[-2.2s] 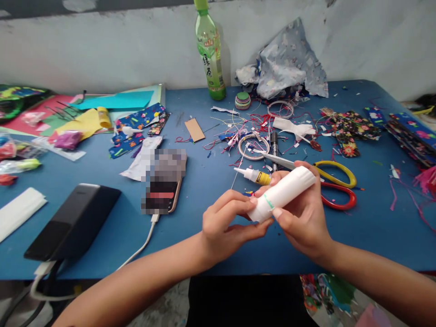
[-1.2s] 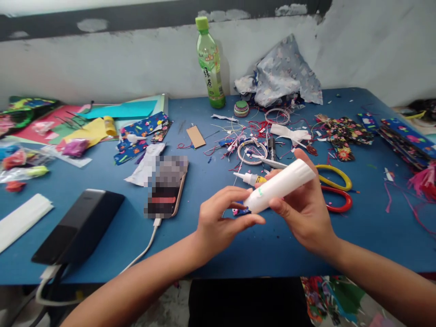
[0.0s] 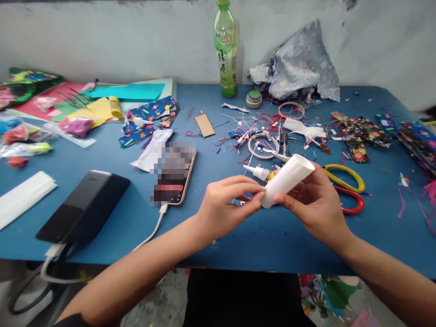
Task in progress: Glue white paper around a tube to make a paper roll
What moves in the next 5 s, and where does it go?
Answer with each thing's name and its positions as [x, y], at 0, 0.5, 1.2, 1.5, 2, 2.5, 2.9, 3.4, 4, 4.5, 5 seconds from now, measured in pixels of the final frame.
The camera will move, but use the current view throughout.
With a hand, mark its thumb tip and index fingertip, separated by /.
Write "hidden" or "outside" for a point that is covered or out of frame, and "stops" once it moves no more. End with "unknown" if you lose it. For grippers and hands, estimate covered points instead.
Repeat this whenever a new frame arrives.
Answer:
white paper tube: [287, 180] [284, 182] [278, 183] [282, 181] [284, 189] [276, 181] stops
left hand: [262, 195]/[266, 195] [260, 196]/[260, 199] [260, 196]/[263, 203] [263, 191]/[267, 193] [257, 192]/[264, 197] [260, 187]/[260, 190] [255, 175]/[250, 181] [256, 178]/[259, 177] [264, 189]/[265, 192] [262, 194]/[272, 192] [260, 193]/[268, 198]
right hand: [272, 197]/[288, 166] [267, 201]/[285, 170] [271, 196]/[277, 167] [275, 191]/[282, 165] [264, 203]/[278, 177] [272, 190]/[275, 166] [276, 187]/[275, 159] [279, 184]/[276, 158] [276, 196]/[282, 159] [267, 203]/[283, 166] [268, 201]/[283, 166]

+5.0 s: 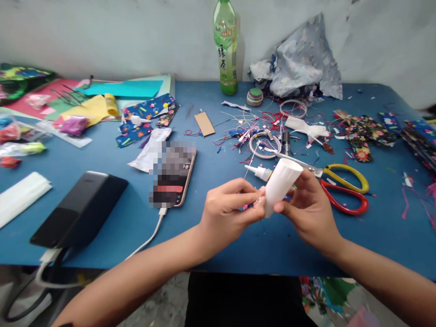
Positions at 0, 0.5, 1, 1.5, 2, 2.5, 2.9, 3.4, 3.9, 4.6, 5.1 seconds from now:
white paper tube: [280, 185] [285, 183] [285, 186] [285, 186] [285, 186] [287, 187] [283, 189] [284, 193] [284, 191] [295, 192] [289, 190]
left hand: [264, 195]/[272, 200] [267, 199]/[274, 199] [267, 199]/[276, 201] [269, 198]/[277, 199] [268, 198]/[279, 197] [270, 200]/[279, 199] [267, 198]/[278, 199] [268, 197]/[279, 199] [269, 199]/[280, 199] [270, 200]/[282, 197] [264, 202]/[267, 203]
right hand: [272, 204]/[288, 168] [273, 204]/[293, 168] [277, 207]/[297, 168] [277, 207]/[300, 168] [277, 207]/[299, 169] [279, 211]/[305, 169] [277, 209]/[293, 167] [274, 216]/[291, 172] [278, 211]/[285, 171] [286, 214]/[300, 169] [272, 211]/[293, 175]

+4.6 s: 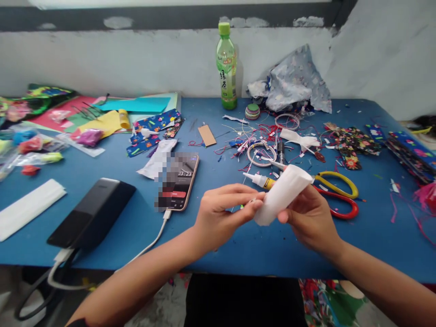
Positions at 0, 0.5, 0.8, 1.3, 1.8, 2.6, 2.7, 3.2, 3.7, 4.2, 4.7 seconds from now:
white paper tube: [282, 194] [279, 193] [273, 190] [273, 186] [272, 189] [274, 189] [275, 189] [279, 188] [276, 192] [282, 191] [281, 186]
small white strip of tape backing: [253, 202] [253, 203] [249, 195] [250, 187] [252, 191] [248, 186] [249, 186] [257, 189] [254, 191] [252, 192] [257, 189]
left hand: [262, 202]/[272, 199] [258, 205]/[260, 205] [256, 197]/[257, 204] [260, 195]/[262, 197] [262, 196]/[260, 202] [261, 193]/[258, 196] [261, 191]/[259, 196] [261, 186]/[260, 195] [262, 192]/[260, 200] [251, 184]/[252, 201] [261, 192]/[265, 201]
right hand: [275, 213]/[286, 174] [265, 213]/[281, 180] [267, 204]/[279, 172] [274, 195]/[280, 167] [273, 198]/[279, 169] [279, 191]/[272, 168] [279, 191]/[271, 169] [284, 186]/[270, 172] [281, 188]/[268, 177] [286, 186]/[275, 176] [287, 181]/[275, 172]

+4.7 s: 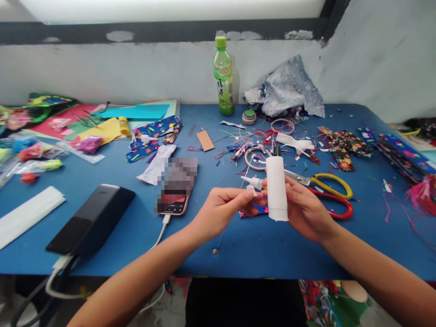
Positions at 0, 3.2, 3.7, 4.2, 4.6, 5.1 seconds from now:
white paper tube: [277, 188] [294, 197] [311, 202] [290, 199] [279, 197] [279, 195]
right hand: [282, 184]/[271, 174] [307, 213]/[278, 182] [343, 217]/[290, 186] [305, 223]/[284, 188] [277, 216]/[268, 194] [277, 213]/[265, 193]

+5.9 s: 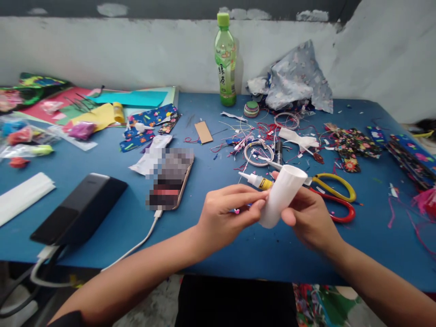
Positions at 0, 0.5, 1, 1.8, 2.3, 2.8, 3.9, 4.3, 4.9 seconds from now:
white paper tube: [281, 196] [282, 197] [282, 198] [278, 198] [276, 198] [276, 197] [280, 196] [278, 195] [272, 196]
left hand: [265, 204]/[274, 199] [268, 206]/[274, 204] [268, 207]/[274, 206] [265, 205]/[270, 208] [264, 203]/[268, 208] [264, 202]/[266, 209] [264, 202]/[271, 201] [260, 204]/[263, 206] [264, 201]/[263, 205]
right hand: [280, 215]/[269, 185] [269, 212]/[268, 196] [278, 218]/[268, 196] [281, 217]/[266, 186] [277, 213]/[265, 186] [276, 214]/[264, 184] [282, 212]/[266, 182] [264, 214]/[264, 196] [274, 198]/[265, 180]

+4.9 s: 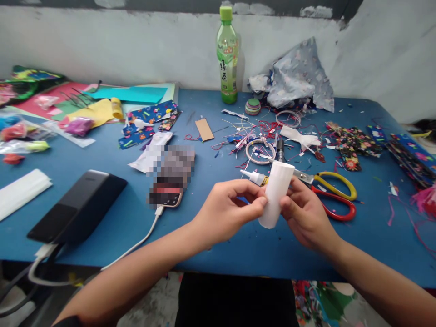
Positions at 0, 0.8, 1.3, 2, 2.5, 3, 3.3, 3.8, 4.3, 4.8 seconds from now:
white paper tube: [276, 194] [286, 189] [288, 189] [281, 191] [278, 194] [284, 191] [282, 187] [279, 192] [278, 195] [280, 192]
left hand: [268, 199]/[267, 203] [266, 200]/[270, 200] [265, 201]/[268, 201] [262, 201]/[263, 207] [263, 200]/[262, 206] [264, 196]/[266, 201] [267, 198]/[274, 197] [265, 201]/[267, 205] [260, 198]/[262, 203] [263, 194]/[267, 193]
right hand: [279, 196]/[269, 178] [275, 201]/[284, 180] [274, 206]/[289, 181] [276, 202]/[278, 179] [283, 191]/[270, 178] [289, 185]/[277, 171] [283, 194]/[281, 172] [282, 194]/[276, 175] [285, 184]/[268, 180] [286, 189]/[278, 173]

